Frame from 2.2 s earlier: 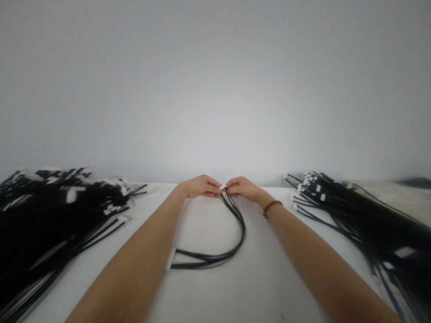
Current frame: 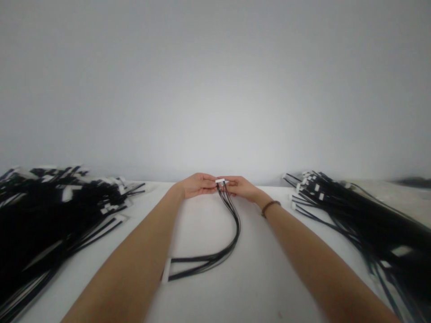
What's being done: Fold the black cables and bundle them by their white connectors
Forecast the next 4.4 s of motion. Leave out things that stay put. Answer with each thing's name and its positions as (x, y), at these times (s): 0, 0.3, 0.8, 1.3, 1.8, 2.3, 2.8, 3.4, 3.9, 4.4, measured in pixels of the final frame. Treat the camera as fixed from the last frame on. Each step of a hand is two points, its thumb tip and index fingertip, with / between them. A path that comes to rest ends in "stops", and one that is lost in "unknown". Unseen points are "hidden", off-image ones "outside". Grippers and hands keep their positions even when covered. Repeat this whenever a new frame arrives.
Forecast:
black cable with white connectors: (229, 249) (229, 250) (228, 249) (227, 247) (227, 247) (227, 243) (224, 238) (231, 240) stops
left hand: (216, 185)/(221, 183) (216, 185)/(220, 182) (217, 187)/(217, 180) (218, 185)/(217, 179) (218, 191)/(219, 181) (221, 191)/(222, 182) (221, 192)/(224, 187) (225, 188)/(226, 188) (224, 187)/(227, 183) (224, 191)/(225, 187)
right hand: (224, 190)/(216, 180) (223, 190)/(216, 181) (223, 190)/(218, 188) (223, 189)/(219, 191) (223, 192)/(220, 192) (221, 192)/(221, 192) stops

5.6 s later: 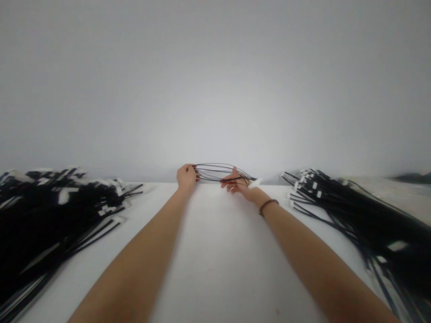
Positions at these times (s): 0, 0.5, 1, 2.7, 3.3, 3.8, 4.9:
black cable with white connectors: (219, 171) (216, 168) (221, 173) (209, 173) (209, 173) (211, 172) (214, 173)
right hand: (231, 167)/(222, 182) (246, 161)/(230, 172) (255, 160)/(241, 168) (247, 165)/(252, 161) (248, 164)/(248, 166) (250, 163)/(254, 163) (254, 160)/(248, 166)

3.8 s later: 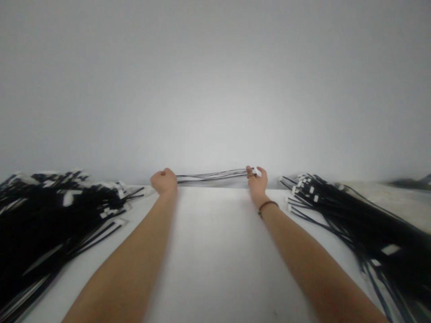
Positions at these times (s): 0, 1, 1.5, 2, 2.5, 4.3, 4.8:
black cable with white connectors: (211, 176) (214, 177) (214, 182) (215, 187) (219, 189) hidden hidden
left hand: (166, 173)/(170, 177) (173, 173)/(174, 178) (174, 172)/(175, 178) (181, 170)/(180, 177) (200, 174)/(197, 178) unknown
right hand: (249, 168)/(253, 167) (253, 165)/(247, 170) (246, 167)/(231, 173) (235, 184)/(222, 183) (240, 177)/(240, 175) (238, 179)/(237, 179) (238, 178)/(237, 178)

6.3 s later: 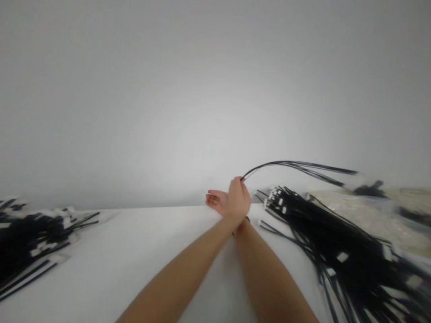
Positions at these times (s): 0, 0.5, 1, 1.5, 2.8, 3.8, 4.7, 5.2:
black cable with white connectors: hidden (207, 188) (207, 180) (208, 177) (203, 204) (192, 239) stops
right hand: (211, 193)/(210, 192) (211, 189)/(209, 185) (228, 182)/(227, 181) (231, 181)/(229, 178) (231, 182)/(228, 184) (199, 211)/(195, 208) stops

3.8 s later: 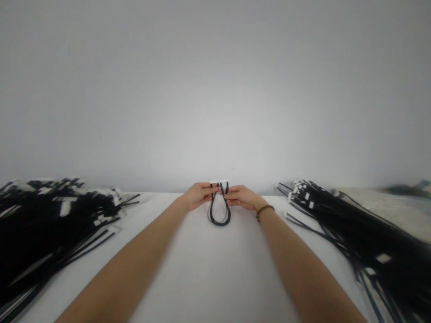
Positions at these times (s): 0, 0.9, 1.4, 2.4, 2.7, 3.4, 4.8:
black cable with white connectors: (220, 223) (221, 223) (221, 223) (216, 221) (217, 213) (211, 218) (215, 219)
left hand: (218, 190)/(220, 188) (217, 190)/(220, 188) (218, 190)/(220, 189) (224, 183)/(223, 187) (220, 176)/(218, 180) (211, 173)/(210, 177) (207, 190)/(208, 187)
right hand: (226, 198)/(221, 195) (226, 198)/(221, 194) (226, 198)/(221, 194) (222, 194)/(219, 193) (225, 189)/(220, 189) (220, 190)/(219, 195) (223, 194)/(221, 193)

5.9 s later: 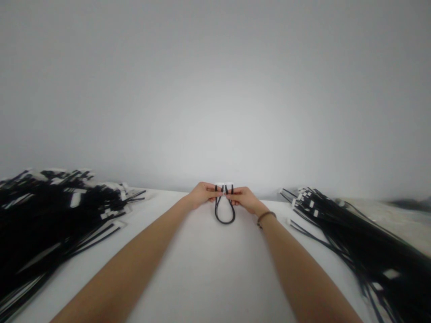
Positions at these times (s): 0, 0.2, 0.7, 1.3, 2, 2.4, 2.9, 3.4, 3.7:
black cable with white connectors: (226, 223) (226, 223) (226, 220) (227, 243) (229, 253) stops
left hand: (224, 194)/(223, 193) (224, 194)/(223, 193) (217, 186)/(222, 185) (224, 192)/(224, 193) (227, 199)/(227, 200) (227, 199)/(227, 200) (227, 199)/(228, 200) (226, 192)/(229, 195) (229, 190)/(231, 193)

